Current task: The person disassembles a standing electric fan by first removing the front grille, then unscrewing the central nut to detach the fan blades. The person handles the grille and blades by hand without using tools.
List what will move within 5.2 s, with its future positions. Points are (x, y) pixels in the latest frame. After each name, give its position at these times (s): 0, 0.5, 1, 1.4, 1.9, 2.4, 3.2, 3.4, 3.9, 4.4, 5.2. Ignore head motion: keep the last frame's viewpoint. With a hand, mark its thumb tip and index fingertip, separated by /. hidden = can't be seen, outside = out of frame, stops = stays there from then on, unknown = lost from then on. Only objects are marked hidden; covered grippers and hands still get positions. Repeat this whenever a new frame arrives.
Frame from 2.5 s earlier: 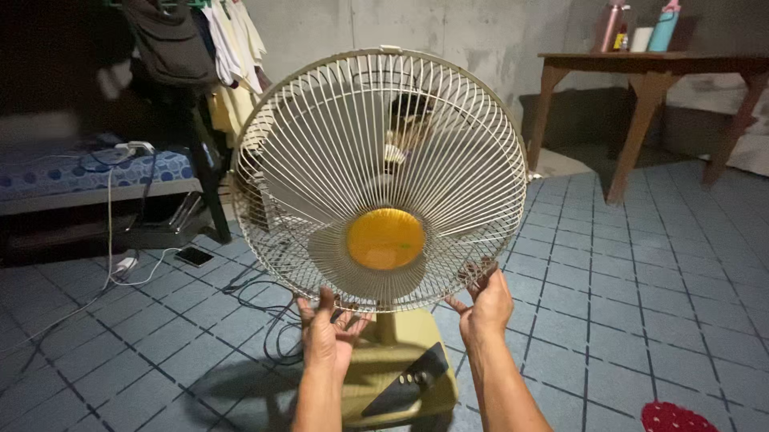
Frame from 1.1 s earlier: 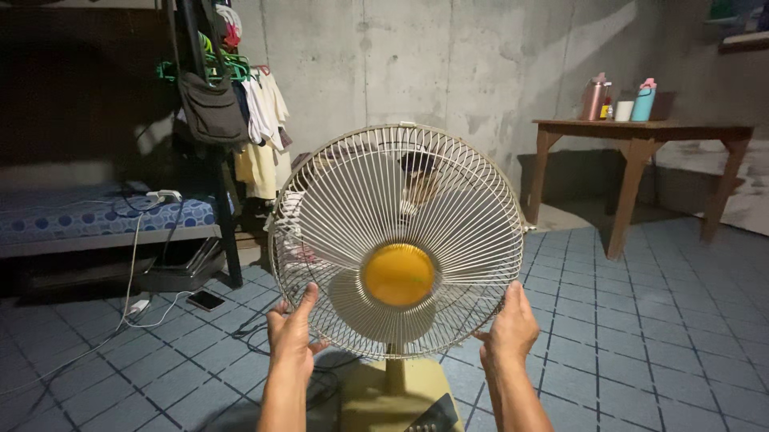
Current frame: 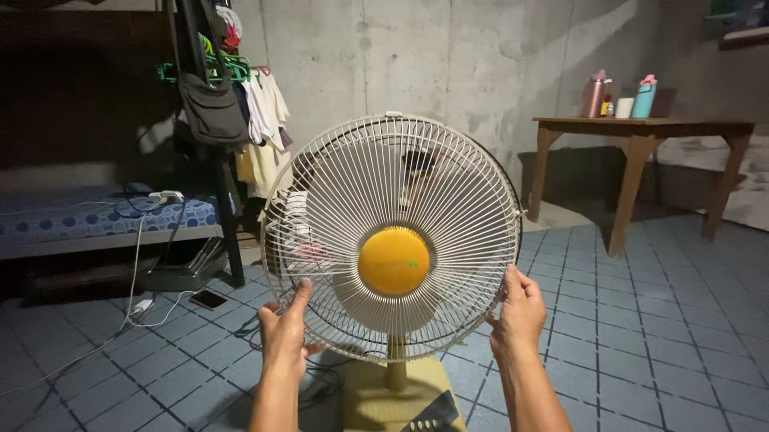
white wire fan grille with yellow hub: (393, 250) (410, 309) (439, 422) outside outside outside outside outside (677, 421) (674, 414) outside
left hand: (307, 281)/(278, 302) (306, 339)/(299, 342) (286, 393)/(318, 377) (314, 397)/(329, 391) (329, 412)/(335, 423) outside/(376, 428) (499, 418)/(483, 392) (526, 414)/(510, 390) (555, 423)/(532, 401) (562, 424)/(535, 405) (569, 426)/(585, 427)
right hand: (512, 269)/(506, 275) (531, 328)/(524, 323) (590, 378)/(539, 374) (568, 410)/(540, 406) outside outside outside outside outside outside outside/(605, 427)

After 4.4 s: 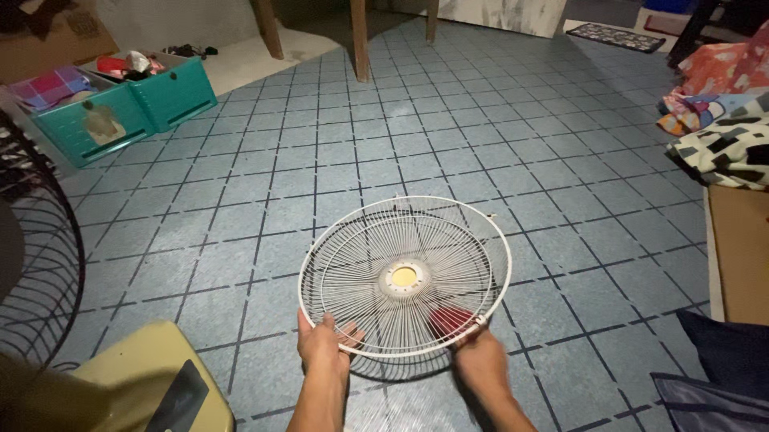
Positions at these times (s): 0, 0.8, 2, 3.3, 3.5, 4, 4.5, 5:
white wire fan grille with yellow hub: (405, 277) (426, 293) stops
red dotted round cloth: (453, 325) (345, 340) (266, 369) (254, 396) stops
left hand: (328, 317)/(303, 308) (333, 318)/(351, 306) (254, 387)/(247, 372) (374, 323)/(367, 317) (375, 330)/(366, 317) (294, 347)/(292, 334) (118, 416)/(131, 392) outside
right hand: (459, 334)/(456, 329) (363, 321)/(353, 316) (306, 351)/(296, 333) (376, 348)/(376, 341) (380, 347)/(378, 341) (308, 359)/(314, 331) outside/(100, 403) outside

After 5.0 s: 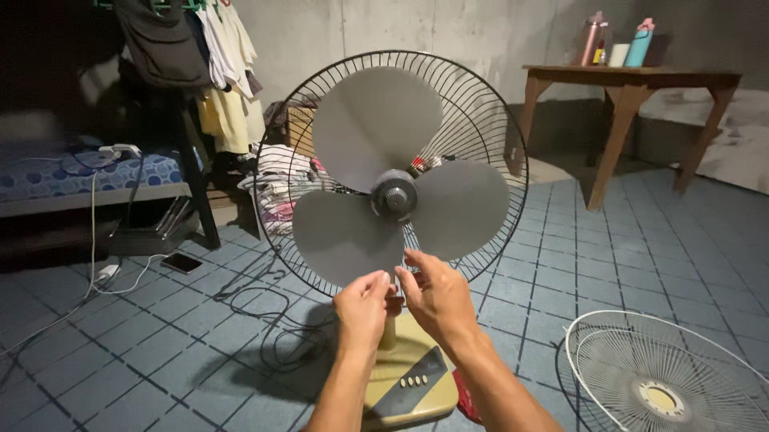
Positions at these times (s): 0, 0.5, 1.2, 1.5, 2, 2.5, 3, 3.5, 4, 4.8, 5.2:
left hand: (385, 276)/(389, 273) (378, 239)/(381, 236) (379, 188)/(359, 191) (389, 193)/(371, 196) (383, 205)/(388, 216) (385, 213)/(386, 228) (386, 211)/(384, 230) stops
right hand: (400, 271)/(408, 252) (395, 242)/(406, 219) (384, 212)/(409, 200) (391, 208)/(411, 196) (392, 211)/(412, 199) (396, 203)/(423, 207) (396, 210)/(417, 197) (400, 214)/(420, 198) (403, 213)/(416, 191) (404, 218)/(416, 193) (404, 217)/(412, 197)

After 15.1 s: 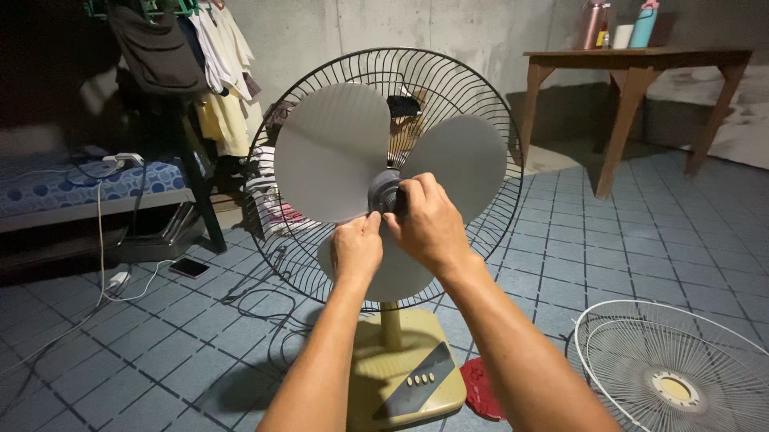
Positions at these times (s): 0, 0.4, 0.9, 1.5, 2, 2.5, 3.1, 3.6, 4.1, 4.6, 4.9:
dark round blade nut: (396, 199) (397, 200) (397, 199) (396, 200) (399, 201) (395, 200) (398, 202) (398, 209) (412, 257) (456, 300) (502, 323)
left hand: (375, 213)/(373, 228) (373, 214)/(374, 225) (375, 214)/(373, 229) (376, 215)/(374, 231) (374, 215)/(372, 229) (376, 214)/(372, 228) (375, 220)/(362, 218) (376, 223)/(364, 222) (393, 257)/(389, 248) (441, 299)/(442, 291) (486, 320)/(489, 315)
right hand: (390, 218)/(402, 184) (385, 214)/(420, 202) (392, 218)/(409, 188) (390, 218)/(400, 185) (387, 208)/(416, 200) (395, 223)/(402, 191) (390, 214)/(411, 198) (390, 222)/(408, 204) (407, 267)/(421, 250) (457, 318)/(470, 299) (502, 337)/(516, 321)

